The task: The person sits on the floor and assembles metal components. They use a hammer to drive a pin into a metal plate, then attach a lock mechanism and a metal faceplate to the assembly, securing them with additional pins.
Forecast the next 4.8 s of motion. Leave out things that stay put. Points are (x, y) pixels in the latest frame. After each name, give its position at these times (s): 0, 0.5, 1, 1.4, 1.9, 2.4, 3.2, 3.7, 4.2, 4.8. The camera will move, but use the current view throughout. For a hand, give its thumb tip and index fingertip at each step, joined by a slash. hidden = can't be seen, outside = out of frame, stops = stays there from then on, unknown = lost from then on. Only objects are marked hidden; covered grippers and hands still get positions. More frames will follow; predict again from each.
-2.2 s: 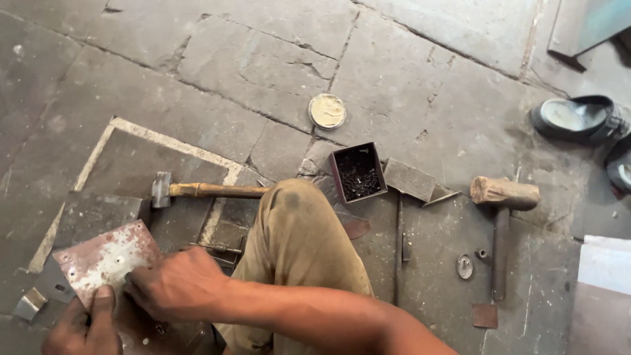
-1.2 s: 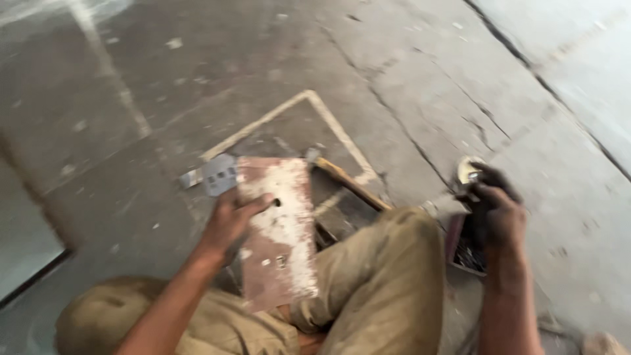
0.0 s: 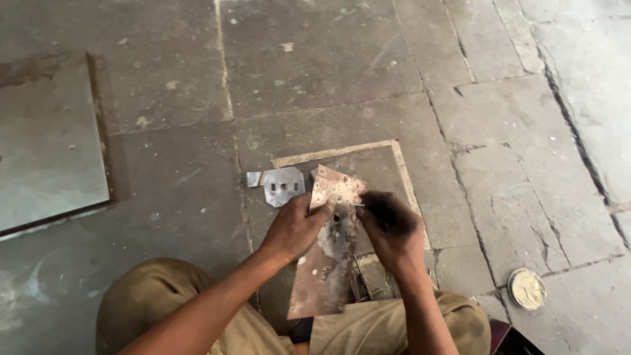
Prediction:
rusty rectangular metal plate: (328, 245) (328, 248) (323, 239) (333, 211) (332, 211) (335, 211) (336, 213) (331, 227) (316, 226) (302, 229)
small metal pin: (358, 205) (343, 203) (342, 205) hidden hidden hidden hidden hidden hidden hidden
left hand: (332, 207)/(317, 220) (334, 216)/(321, 226) (335, 214)/(326, 217) (335, 218)/(330, 215) (335, 219)/(330, 218) (338, 219)/(331, 220) (336, 222)/(339, 195) (332, 216)/(323, 213) (295, 180)/(303, 176) (282, 187)/(292, 174)
right hand: (358, 211)/(361, 199) (348, 210)/(349, 203) (344, 206)/(351, 211) (347, 203)/(353, 214) (343, 204)/(349, 212) (347, 204)/(351, 213) (346, 207)/(350, 209) (350, 203)/(347, 213) (335, 211)/(314, 218) (325, 217)/(304, 222)

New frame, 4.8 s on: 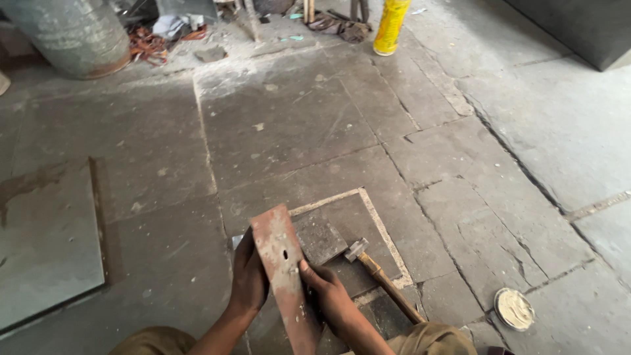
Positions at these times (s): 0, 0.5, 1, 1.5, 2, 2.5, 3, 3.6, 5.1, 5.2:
rusty rectangular metal plate: (288, 279) (290, 280) (292, 278) (290, 278) (288, 281) (291, 276) (302, 268) stops
left hand: (265, 243)/(273, 231) (268, 240)/(278, 231) (268, 243)/(276, 228) (266, 242)/(276, 233) (264, 241)/(277, 237) (269, 235)/(286, 233) (293, 257)/(304, 250) (288, 261)/(297, 250) stops
right hand: (304, 263)/(290, 273) (308, 263)/(294, 271) (308, 261)/(292, 270) (308, 261)/(290, 273) (305, 264)/(295, 273) (312, 258)/(304, 262) (324, 251)/(310, 255) stops

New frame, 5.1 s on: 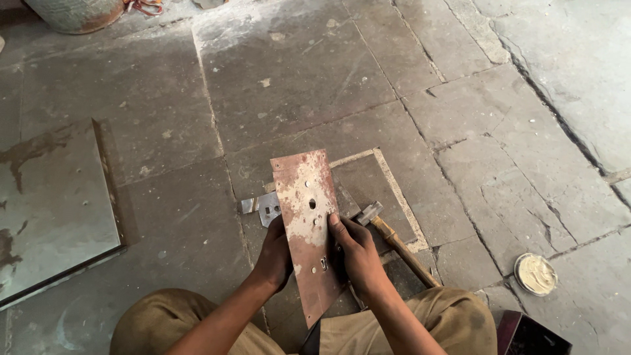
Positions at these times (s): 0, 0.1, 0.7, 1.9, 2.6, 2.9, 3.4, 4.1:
rusty rectangular metal plate: (311, 232) (309, 231) (300, 220) (273, 200) (294, 208) (288, 247) (289, 253) (292, 227)
short dark steel punch bar: hidden hidden hidden (272, 220) (297, 232) (321, 233) (306, 221) (319, 219)
left hand: (295, 225)/(305, 214) (297, 223)/(305, 213) (284, 189)/(293, 190) (268, 188)/(271, 202) (286, 212)/(279, 207) (296, 221)/(288, 201) (297, 224)/(292, 214) (293, 217)/(287, 205)
right hand: (334, 217)/(321, 219) (333, 217)/(320, 219) (329, 212)/(324, 231) (282, 234)/(278, 210) (310, 228)/(308, 235) (323, 239)/(321, 223) (313, 226)/(310, 218) (319, 219)/(318, 226)

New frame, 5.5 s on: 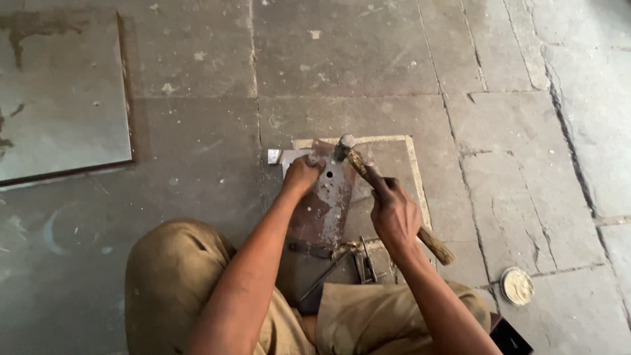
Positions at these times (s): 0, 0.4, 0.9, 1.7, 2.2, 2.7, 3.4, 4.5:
rusty rectangular metal plate: (323, 195) (325, 191) (325, 169) (327, 171) (328, 159) (354, 256) (347, 282) (351, 195)
wooden-handled steel hammer: (390, 197) (387, 195) (394, 195) (388, 190) (432, 197) (426, 217) stops
left hand: (325, 161)/(314, 161) (326, 158)/(314, 158) (328, 138)/(315, 140) (330, 138)/(318, 140) (332, 127)/(326, 135) (362, 196)/(366, 205) (361, 220)/(366, 225) (344, 203)/(363, 192)
right hand: (382, 189)/(368, 168) (380, 190)/(368, 168) (384, 194)/(392, 168) (377, 183)/(367, 165) (425, 188)/(436, 174) (377, 250)/(377, 230) (397, 247)/(397, 226) (382, 147)/(377, 153)

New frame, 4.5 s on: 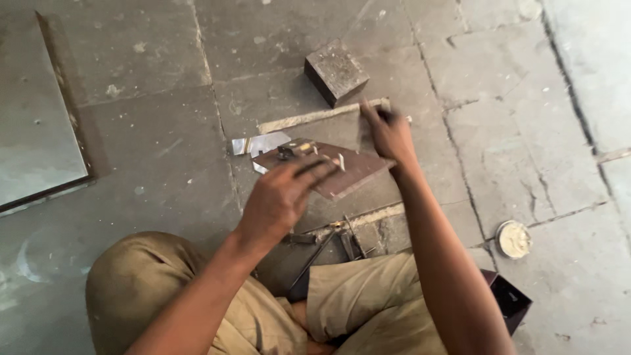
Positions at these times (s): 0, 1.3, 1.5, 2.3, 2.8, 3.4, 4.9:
rusty rectangular metal plate: (323, 168) (322, 194) stops
silver octagonal faceplate with tab: (264, 148) (264, 148) (257, 164) (408, 192) (388, 186) (384, 185) (321, 203)
small brass bushing: hidden (253, 112) (202, 93) (323, 205) (332, 208) (326, 207) (324, 202)
left hand: (318, 177)/(337, 163) (260, 124)/(262, 120) (216, 103)/(216, 93) (319, 204)/(320, 187) (326, 213)/(326, 196) (316, 203)/(316, 198) (314, 202)/(288, 190)
right hand: (362, 110)/(360, 117) (337, 186)/(349, 185) (281, 165)/(279, 138) (419, 170)/(427, 165) (405, 168)/(405, 165) (402, 167)/(401, 164) (339, 191)/(350, 179)

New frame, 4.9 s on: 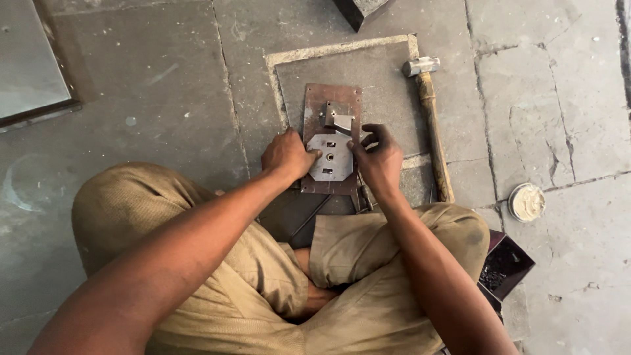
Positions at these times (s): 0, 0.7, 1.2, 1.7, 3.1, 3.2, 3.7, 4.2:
rusty rectangular metal plate: (331, 138) (331, 138) (338, 135) (338, 131) (414, 188) (448, 235) (484, 281) (485, 274)
silver octagonal faceplate with tab: (330, 156) (338, 151) (341, 141) (337, 136) (409, 210) (441, 261) (494, 314) (486, 303)
small brass bushing: (330, 157) (330, 157) (340, 145) (338, 139) (408, 216) (439, 265) (478, 314) hidden
left hand: (321, 155)/(294, 140) (323, 154)/(309, 159) (332, 140)/(315, 160) (333, 134)/(319, 155) (392, 211)/(377, 200) (422, 253)/(408, 242) (465, 306)/(448, 282) (469, 305)/(452, 271)
right hand: (350, 145)/(363, 132) (355, 139)/(360, 148) (366, 144)/(358, 139) (366, 141)/(359, 139) (434, 214)/(433, 206) (460, 259)/(458, 256) (492, 291)/(515, 272) (499, 302)/(526, 290)

